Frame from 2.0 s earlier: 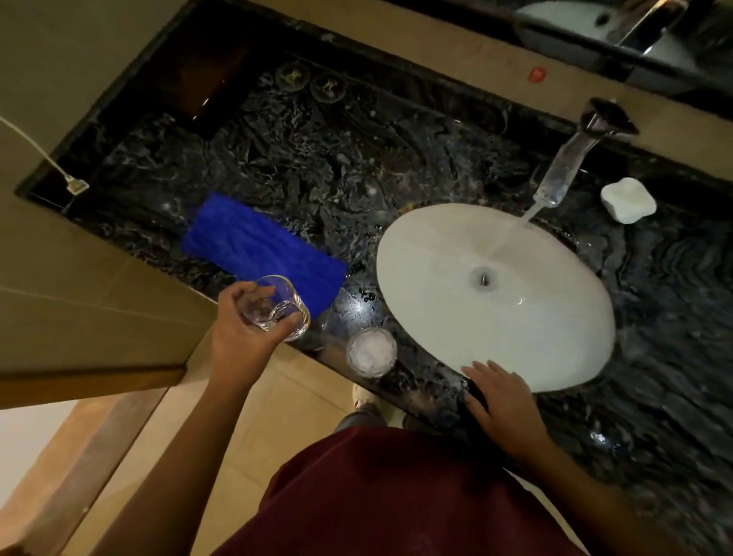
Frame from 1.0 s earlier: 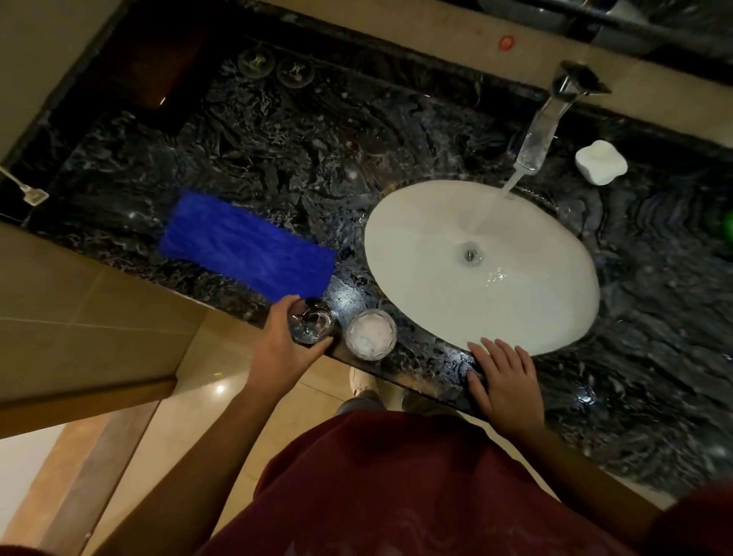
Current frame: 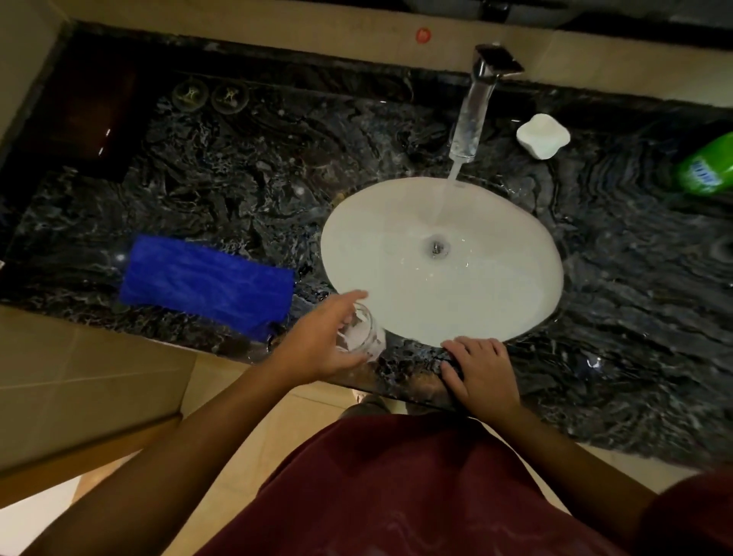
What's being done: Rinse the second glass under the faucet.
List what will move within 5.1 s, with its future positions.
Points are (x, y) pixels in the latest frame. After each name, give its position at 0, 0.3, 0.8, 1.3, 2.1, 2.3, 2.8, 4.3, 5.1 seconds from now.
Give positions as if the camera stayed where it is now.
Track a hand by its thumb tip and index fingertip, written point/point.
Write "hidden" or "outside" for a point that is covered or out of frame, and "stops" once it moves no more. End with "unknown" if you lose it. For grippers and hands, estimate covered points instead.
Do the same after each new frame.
clear drinking glass: (361, 331) (417, 265) (445, 212) (440, 200) (446, 204) (449, 212) (445, 214) (449, 204) (440, 209)
left hand: (369, 353)/(366, 293) (428, 256)/(409, 232) (453, 193)/(431, 190) (433, 185)/(446, 194) (444, 185)/(450, 182) (446, 179)/(452, 179) (452, 195)/(457, 183) (468, 207)/(457, 189) (451, 168)/(457, 190)
right hand: (444, 363)/(447, 350) (459, 312)/(460, 298) (458, 193)/(454, 189) (445, 184)/(450, 181) (455, 179)/(458, 187) (460, 184)/(444, 199) (450, 176)/(444, 191) (458, 190)/(439, 195) (460, 184)/(450, 187)

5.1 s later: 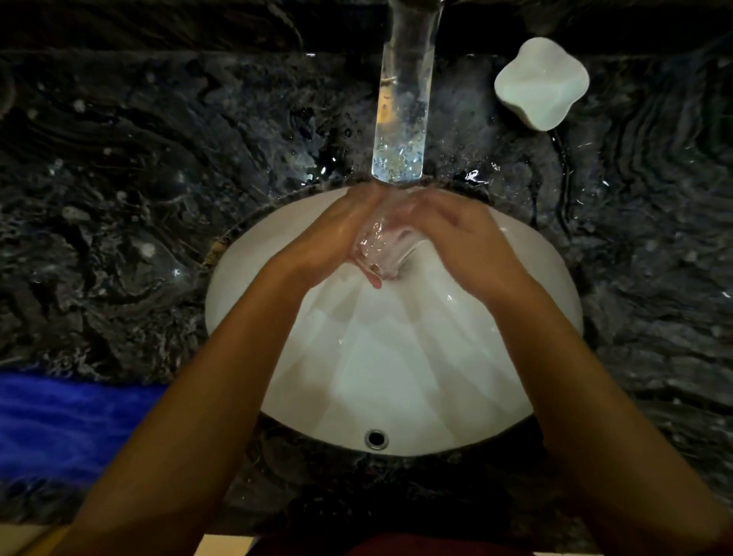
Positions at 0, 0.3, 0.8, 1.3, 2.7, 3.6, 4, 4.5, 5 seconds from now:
clear drinking glass: (385, 241) (384, 235) (392, 229) (389, 232) (379, 231) (380, 227) (382, 229) (389, 237) (388, 239)
left hand: (388, 181)/(409, 202) (369, 187)/(393, 205) (380, 209)/(391, 194) (370, 186)/(407, 212) (354, 196)/(399, 211) (361, 196)/(383, 204) (371, 208)/(386, 237) (379, 202)/(402, 216) (382, 213)/(386, 209)
right hand: (407, 211)/(391, 218) (387, 198)/(377, 219) (391, 194)/(380, 212) (423, 211)/(438, 202) (387, 245)/(390, 209) (380, 213)/(373, 211) (363, 241)/(355, 248) (375, 212)/(373, 228) (392, 204)/(373, 227)

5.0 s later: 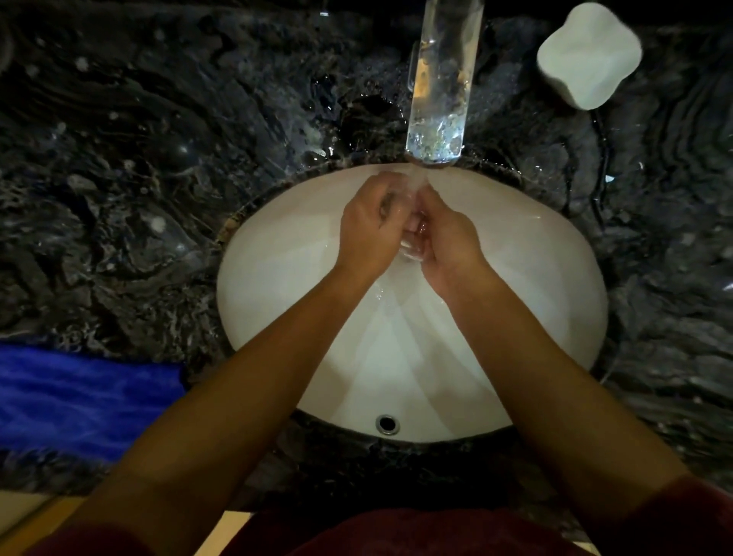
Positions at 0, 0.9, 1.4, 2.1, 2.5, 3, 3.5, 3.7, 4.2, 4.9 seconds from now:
left hand: (404, 193)/(408, 190) (405, 182)/(411, 202) (399, 200)/(414, 210) (375, 191)/(393, 188) (385, 194)/(396, 196) (383, 195)/(402, 204) (380, 195)/(397, 210) (385, 198)/(406, 216) (394, 209)/(406, 229) (383, 187)/(399, 205)
right hand: (414, 184)/(392, 208) (425, 190)/(412, 209) (411, 229)/(425, 205) (391, 220)/(387, 239) (410, 223)/(415, 226) (433, 211)/(436, 194) (386, 250)/(375, 236) (375, 251)/(383, 236) (425, 216)/(430, 234) (405, 217)/(415, 233)

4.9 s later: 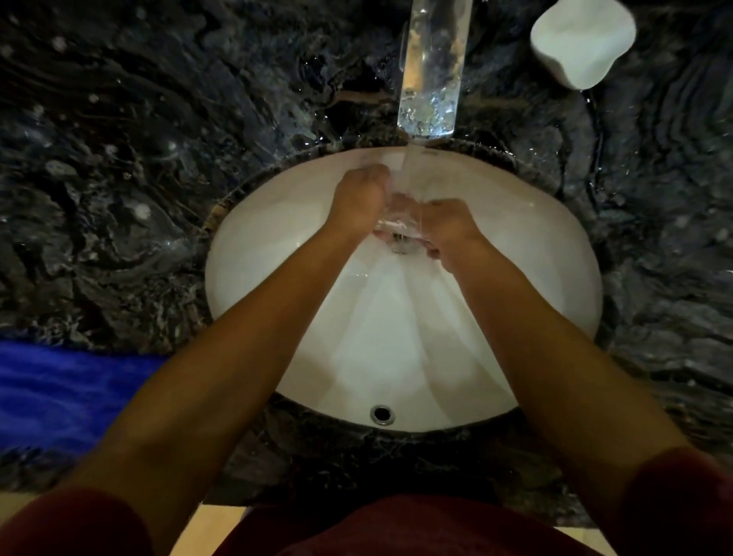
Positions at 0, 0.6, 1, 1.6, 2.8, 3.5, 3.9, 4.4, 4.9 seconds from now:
clear drinking glass: (405, 206) (416, 219) (412, 207) (400, 213) (396, 205) (399, 207) (397, 221) (416, 216) (418, 197)
left hand: (377, 174)/(393, 193) (398, 160)/(403, 168) (397, 157)/(416, 178) (377, 167)/(406, 188) (375, 158)/(393, 183) (376, 185)/(393, 189) (386, 187)/(397, 207) (388, 165)/(394, 182) (410, 177)/(428, 163)
right hand: (400, 205)/(410, 222) (418, 179)/(412, 191) (420, 183)/(376, 210) (428, 188)/(418, 190) (387, 213)/(401, 201) (408, 211)/(409, 223) (395, 205)/(411, 213) (435, 185)/(413, 196) (414, 184)/(376, 229)

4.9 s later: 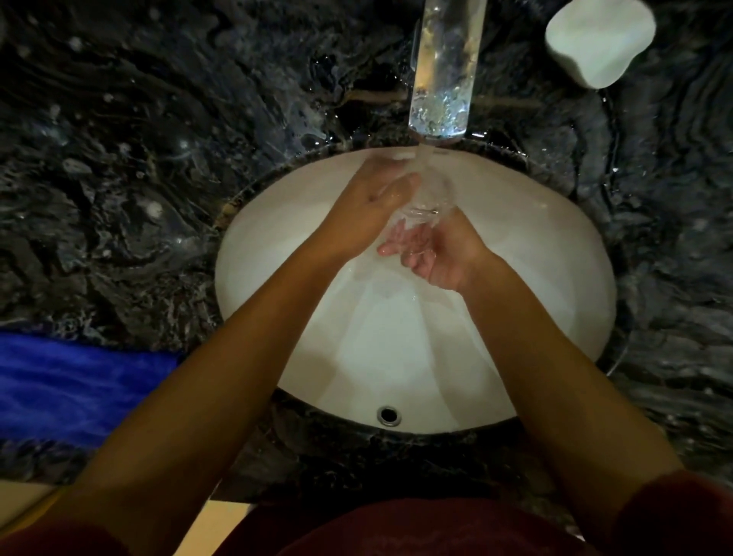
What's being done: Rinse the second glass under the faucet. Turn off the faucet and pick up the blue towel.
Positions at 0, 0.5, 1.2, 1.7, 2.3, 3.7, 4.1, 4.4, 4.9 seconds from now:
clear drinking glass: (425, 197) (408, 213) (412, 236) (432, 250) (477, 279) (293, 468) (283, 483) (288, 491) (283, 496)
left hand: (418, 177)/(436, 163) (402, 156)/(411, 173) (408, 181)/(442, 206) (400, 204)/(441, 228) (574, 274)/(473, 193) (357, 482)/(253, 442) (336, 498)/(256, 460) (339, 500)/(254, 466) (322, 511)/(263, 456)
right hand: (421, 184)/(382, 229) (431, 184)/(423, 171) (414, 184)/(397, 179) (442, 212)/(434, 197) (547, 178)/(524, 166) (462, 139)/outside (461, 142)/outside (458, 140)/outside (193, 233)/(118, 114)

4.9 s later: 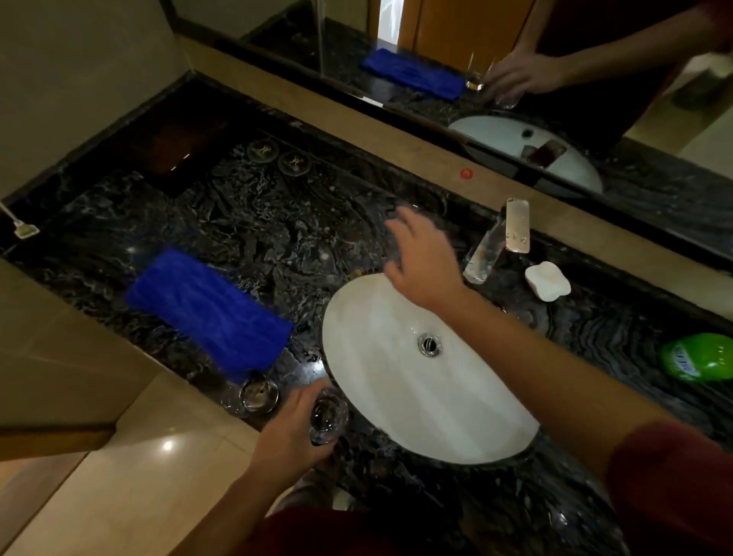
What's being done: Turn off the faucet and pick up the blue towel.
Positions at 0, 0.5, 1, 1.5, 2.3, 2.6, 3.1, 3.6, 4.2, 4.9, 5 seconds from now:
blue towel: (208, 313) (208, 313) (206, 308) (334, 290) (518, 433) (520, 464) (535, 457) (502, 443) (514, 445) (459, 474) (450, 474)
left hand: (338, 444)/(332, 383) (334, 442)/(325, 380) (332, 442)/(325, 380) (334, 443)/(329, 381) (492, 431)/(482, 436) (520, 419)/(547, 430) (535, 428)/(548, 421) (512, 425)/(533, 432) (526, 444)/(540, 437) (440, 425)/(463, 418) (444, 429)/(462, 422)
right hand: (392, 260)/(393, 223) (270, 338)/(252, 308) (253, 323)/(260, 320) (343, 284)/(345, 274) (536, 385)/(541, 379) (580, 407)/(574, 386) (595, 476)/(584, 473) (579, 446)/(515, 451) (593, 445)/(591, 443) (536, 466)/(474, 416) (508, 470)/(448, 420)

